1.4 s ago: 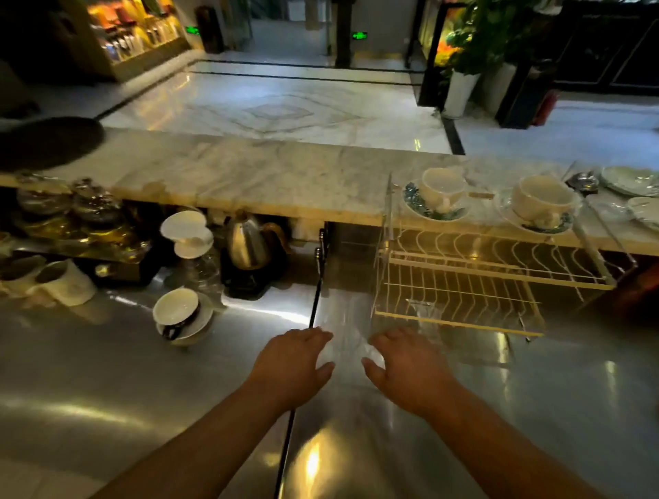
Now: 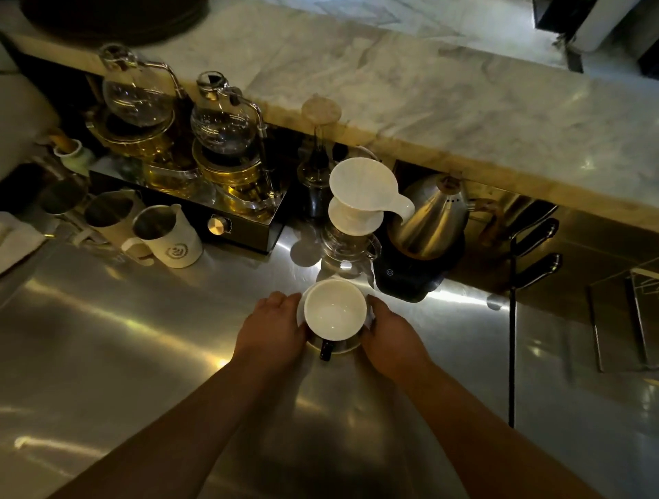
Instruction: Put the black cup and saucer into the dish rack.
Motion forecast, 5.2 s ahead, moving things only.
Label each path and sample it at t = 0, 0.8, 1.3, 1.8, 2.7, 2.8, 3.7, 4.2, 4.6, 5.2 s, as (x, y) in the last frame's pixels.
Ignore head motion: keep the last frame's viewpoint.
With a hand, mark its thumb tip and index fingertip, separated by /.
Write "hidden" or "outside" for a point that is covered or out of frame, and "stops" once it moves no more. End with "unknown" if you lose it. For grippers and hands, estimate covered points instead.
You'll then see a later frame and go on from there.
black cup with white saucer: (335, 316) (428, 335) outside outside outside outside outside outside outside outside
left hand: (310, 321)/(303, 301) (386, 329)/(378, 298) outside/(617, 363) outside outside outside outside outside outside outside
right hand: (358, 312)/(364, 294) (448, 331)/(447, 311) outside outside outside outside outside outside outside outside

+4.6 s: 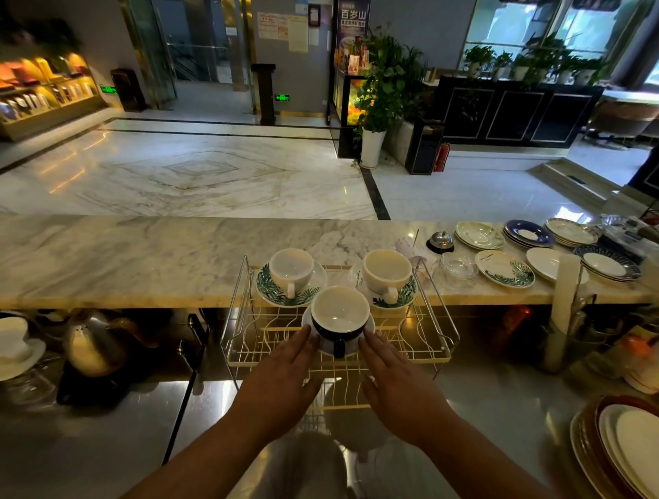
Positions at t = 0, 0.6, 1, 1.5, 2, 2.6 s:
left hand: (322, 375)/(313, 327) (323, 380)/(314, 330) (289, 334)/(293, 312) (299, 328)/(300, 320) (308, 325)/(313, 321) (313, 337)/(311, 330)
right hand: (359, 374)/(364, 330) (361, 376)/(362, 333) (388, 336)/(386, 306) (384, 332)/(380, 308) (371, 344)/(364, 317) (365, 350)/(362, 321)

